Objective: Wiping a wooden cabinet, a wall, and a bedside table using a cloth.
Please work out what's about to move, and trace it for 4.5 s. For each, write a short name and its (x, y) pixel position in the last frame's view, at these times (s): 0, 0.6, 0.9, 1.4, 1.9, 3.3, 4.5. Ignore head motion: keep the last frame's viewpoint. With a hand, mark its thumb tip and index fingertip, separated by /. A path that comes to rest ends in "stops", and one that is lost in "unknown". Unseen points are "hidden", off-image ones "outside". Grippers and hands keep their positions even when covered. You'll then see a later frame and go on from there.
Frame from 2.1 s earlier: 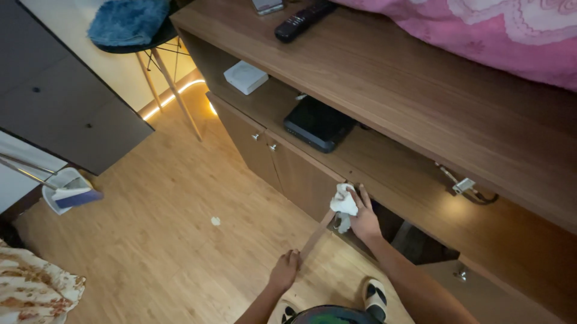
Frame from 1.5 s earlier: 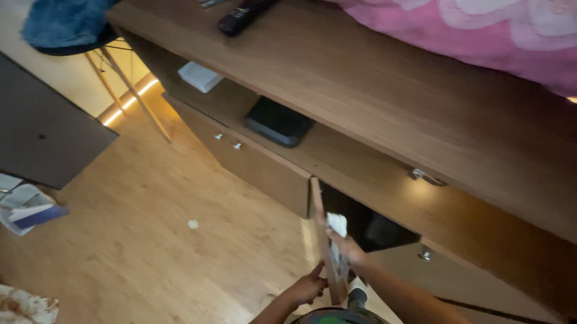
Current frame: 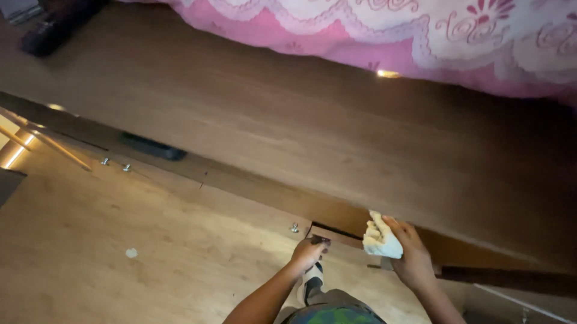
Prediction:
white cleaning cloth: (380, 238) (370, 264) (376, 283) outside (402, 304) outside outside
wooden cabinet door with silver knob: (361, 252) outside outside outside outside outside outside
left hand: (326, 245)/(328, 246) (334, 280)/(327, 279) (332, 293)/(330, 291) outside outside outside outside
right hand: (391, 253)/(387, 222) (375, 291)/(365, 251) outside/(371, 268) outside outside/(389, 299) (375, 317)/(360, 318) outside/(352, 302)

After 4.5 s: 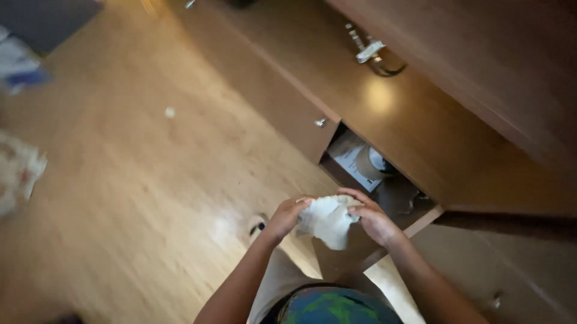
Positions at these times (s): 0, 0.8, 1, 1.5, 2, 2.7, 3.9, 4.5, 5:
white cleaning cloth: (328, 219) (359, 258) (359, 252) (374, 254) (375, 219) (375, 211) (374, 184) (401, 178) (359, 159)
wooden cabinet door with silver knob: (370, 248) (369, 219) (370, 210) (383, 204) (382, 202) (367, 169) (403, 171) (389, 172) (396, 155)
left hand: (313, 197)/(314, 199) (365, 247)/(371, 245) (357, 254)/(370, 246) (372, 255)/(371, 232) (375, 213)/(377, 204) (375, 208)/(383, 205) (387, 226)/(395, 195) (327, 181)/(333, 173) (328, 148)/(340, 143)
right hand: (346, 211)/(342, 189) (408, 235)/(408, 238) (400, 229)/(397, 228) (404, 226)/(395, 223) (395, 218)/(399, 214) (367, 198)/(384, 188) (393, 213)/(407, 203) (389, 186)/(393, 178) (331, 161)/(341, 147)

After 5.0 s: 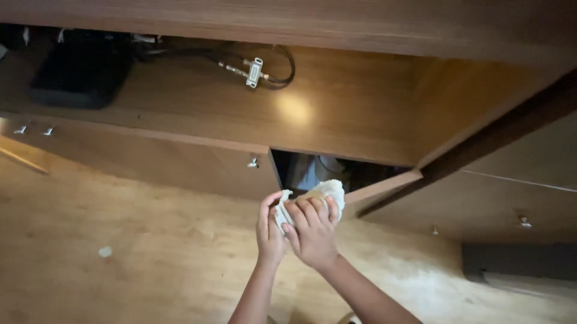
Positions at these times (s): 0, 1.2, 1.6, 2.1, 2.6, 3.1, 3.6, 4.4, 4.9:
white cleaning cloth: (313, 202) (370, 168) (398, 164) (391, 183) (344, 189) (318, 169) (375, 166) (345, 176) (290, 186)
wooden cabinet door with silver knob: (350, 200) (333, 187) (339, 187) (341, 182) (347, 183) (340, 183) (325, 173) (318, 170) (317, 171)
left hand: (271, 207)/(282, 192) (278, 167)/(286, 169) (270, 163)/(279, 165) (259, 163)/(267, 162) (264, 152)/(272, 150) (273, 145)/(280, 145) (270, 134)/(278, 118) (264, 134)/(269, 124) (259, 135)/(266, 123)
right hand: (283, 223)/(285, 199) (375, 178)/(367, 174) (377, 175)/(391, 178) (366, 184)/(390, 186) (338, 190)/(330, 191) (304, 181)/(304, 172) (352, 176)/(363, 170) (334, 181)/(330, 177) (290, 192)/(278, 187)

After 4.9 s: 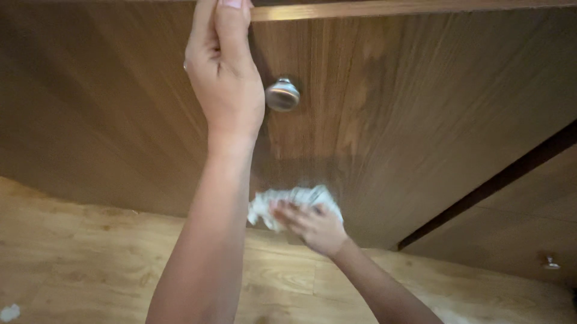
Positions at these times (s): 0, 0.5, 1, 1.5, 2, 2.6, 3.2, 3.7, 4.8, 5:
white cleaning cloth: (296, 206) (481, 118) (406, 222) (322, 166) (356, 229) (497, 157) (552, 114) (571, 73) (443, 191) (374, 194)
wooden cabinet door with silver knob: (379, 121) (383, 123) (389, 118) (381, 121) (393, 107) (385, 112) (381, 112) (393, 135) hidden hidden
left hand: (230, 7)/outside (224, 7)/(246, 23) (219, 1)/(239, 20) (236, 15)/(255, 28) (258, 2)/(267, 23) (217, 1)/(233, 9) outside/(216, 7) (224, 5)/(249, 24) unknown
right hand: (296, 217)/(276, 209) (403, 153)/(447, 124) (381, 229)/(401, 220) (296, 176)/(301, 167) (356, 241)/(342, 231) (437, 185)/(492, 161) (457, 158)/(516, 136) (434, 137)/(501, 90) (387, 204)/(418, 189) (342, 213)/(343, 199)

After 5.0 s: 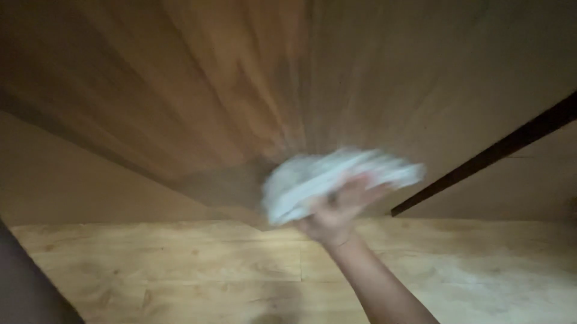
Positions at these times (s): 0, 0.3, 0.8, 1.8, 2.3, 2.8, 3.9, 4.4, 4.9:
white cleaning cloth: (335, 182) (330, 221) (262, 213) (372, 253) outside hidden hidden hidden outside
wooden cabinet door with silver knob: hidden hidden (274, 60) (373, 168) (425, 164) (425, 164) hidden hidden hidden
right hand: (302, 208)/(301, 193) (335, 230)/(315, 227) (262, 234)/(238, 229) (448, 259)/(319, 52) unknown

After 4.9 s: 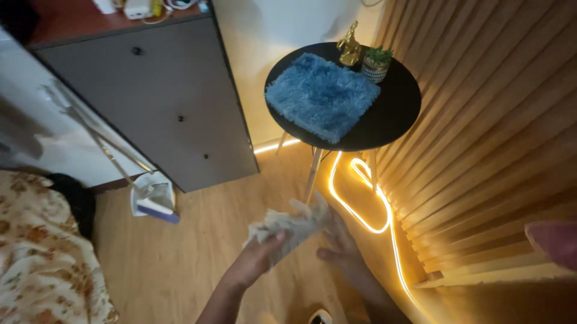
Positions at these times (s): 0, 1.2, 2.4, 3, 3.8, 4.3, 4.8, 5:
white cleaning cloth: (290, 229) (314, 121) (318, 145) (330, 139) (311, 134) outside outside outside
left hand: (277, 239)/(289, 234) (295, 122)/(300, 119) (304, 132)/(308, 127) (315, 132)/(314, 116) (277, 119)/(284, 116) outside outside outside
right hand: (321, 255)/(326, 211) (332, 148)/(334, 130) (334, 150)/(342, 145) unknown

